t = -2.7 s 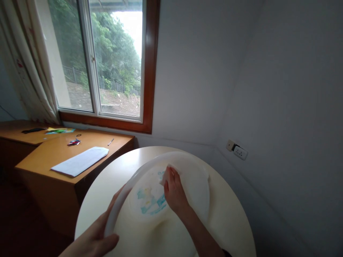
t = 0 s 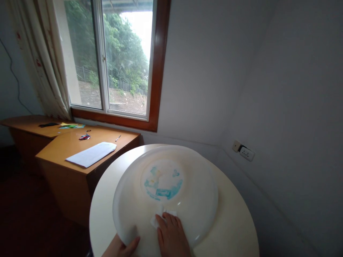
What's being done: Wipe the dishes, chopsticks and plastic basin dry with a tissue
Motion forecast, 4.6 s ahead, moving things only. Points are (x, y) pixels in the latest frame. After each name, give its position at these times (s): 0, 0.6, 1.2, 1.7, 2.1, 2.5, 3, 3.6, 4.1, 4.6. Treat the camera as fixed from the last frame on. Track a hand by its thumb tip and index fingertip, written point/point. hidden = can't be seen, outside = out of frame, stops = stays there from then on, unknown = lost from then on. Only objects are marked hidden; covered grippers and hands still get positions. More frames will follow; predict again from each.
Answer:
translucent white plastic basin: (165, 191) (166, 196) (169, 203) (168, 198) (168, 196) (168, 197) (167, 198) (160, 198) (162, 198) (162, 210)
white tissue: (160, 218) (158, 224) (173, 226) (163, 227) (153, 221) (168, 223) (174, 220) (166, 221) (168, 225) (186, 209)
left hand: (141, 233)/(143, 232) (136, 237)/(136, 239) (132, 227)/(132, 226) (130, 229)/(129, 233) (147, 249)/(143, 254) (133, 213)/(131, 215) (131, 213)/(125, 217) (123, 210)/(112, 220) (125, 221)/(124, 212) (126, 221)/(129, 199)
right hand: (159, 228)/(155, 216) (159, 234)/(154, 225) (169, 239)/(168, 223) (155, 244)/(155, 223) (154, 240)/(152, 222) (171, 238)/(167, 222) (177, 234)/(173, 219) (168, 234)/(166, 222) (172, 240)/(168, 225) (191, 216)/(186, 217)

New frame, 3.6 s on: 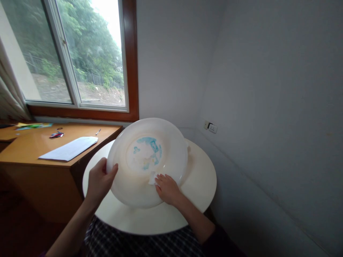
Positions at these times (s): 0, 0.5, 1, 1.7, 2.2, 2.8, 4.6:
translucent white plastic basin: (147, 160) (149, 160) (148, 162) (153, 159) (140, 154) (138, 159) (139, 149)
white tissue: (154, 178) (156, 180) (168, 167) (137, 182) (182, 150) (179, 154) (174, 164)
left hand: (117, 165)/(109, 173) (120, 172)/(118, 170) (121, 171)/(121, 159) (124, 167)/(122, 161) (108, 163)/(108, 154) (106, 168)/(104, 159) (116, 170)/(105, 156)
right hand: (157, 185)/(154, 180) (159, 187)/(156, 181) (172, 170)/(169, 172) (142, 187)/(138, 186) (188, 154)/(182, 154) (181, 153)/(177, 151) (171, 154)/(172, 156)

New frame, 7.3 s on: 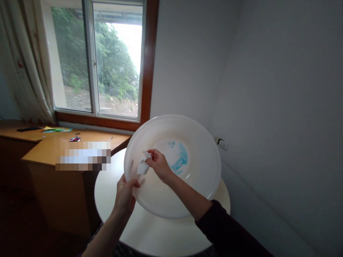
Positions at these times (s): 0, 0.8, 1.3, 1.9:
translucent white plastic basin: (172, 163) (152, 154) (151, 157) (147, 156)
white tissue: (144, 165) (162, 196) (217, 156) (165, 191)
left hand: (140, 183)/(138, 167) (125, 181)/(120, 161) (126, 180)/(119, 164) (136, 179)/(135, 176)
right hand: (145, 162)/(146, 154) (167, 196)/(161, 198) (217, 157)/(211, 151) (163, 196)/(168, 175)

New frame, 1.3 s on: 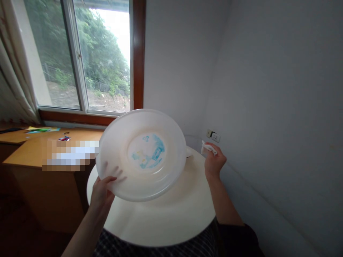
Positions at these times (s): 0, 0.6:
white tissue: (208, 148) (156, 186)
left hand: (118, 177)/(110, 162) (129, 176)/(129, 173)
right hand: (208, 149)/(203, 143) (154, 191)/(158, 169)

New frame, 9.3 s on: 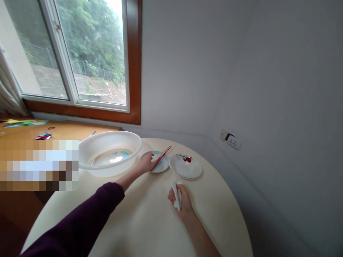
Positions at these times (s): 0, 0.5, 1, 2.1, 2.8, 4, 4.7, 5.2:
white tissue: (176, 195) (187, 191) (197, 187) (191, 184) (193, 179) (180, 181) (151, 202) (123, 237)
bunch of red and wooden chopsticks: (162, 156) (164, 155) (166, 167) (176, 213) (173, 212) stops
blue-gray plate: (158, 163) (158, 163) (158, 163) (158, 163) (156, 163) (153, 171) (147, 228) (129, 216)
white dishes with red flower pattern: (186, 166) (186, 166) (186, 166) (187, 166) (189, 164) (194, 166) stops
left hand: (156, 161)/(155, 158) (163, 161)/(161, 158) (155, 176)/(154, 177) (166, 211)/(166, 206) (149, 175)/(147, 166) (144, 176)/(145, 169) (134, 194)/(142, 195) (119, 190)/(127, 192)

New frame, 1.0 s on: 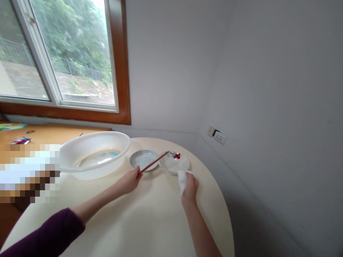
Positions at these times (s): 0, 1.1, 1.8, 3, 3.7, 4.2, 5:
white tissue: (183, 181) (177, 178) (180, 174) (167, 177) (137, 199) (105, 234) (126, 217)
bunch of red and wooden chopsticks: (152, 163) (161, 206) (157, 205) stops
blue-gray plate: (145, 160) (145, 160) (144, 160) (141, 168) (129, 222) (110, 212) (109, 211)
white dishes with red flower pattern: (174, 162) (174, 162) (178, 160) (182, 161) stops
left hand: (143, 173)/(142, 174) (153, 206)/(154, 201) (138, 173)/(136, 165) (132, 175)/(134, 168) (118, 192)/(128, 193) (102, 189)/(111, 191) (104, 189)/(107, 198)
right hand: (187, 172)/(184, 175) (172, 177)/(174, 175) (176, 173)/(177, 173) (165, 175)/(165, 169) (145, 205)/(138, 199) (109, 235)/(98, 249) (130, 217)/(126, 223)

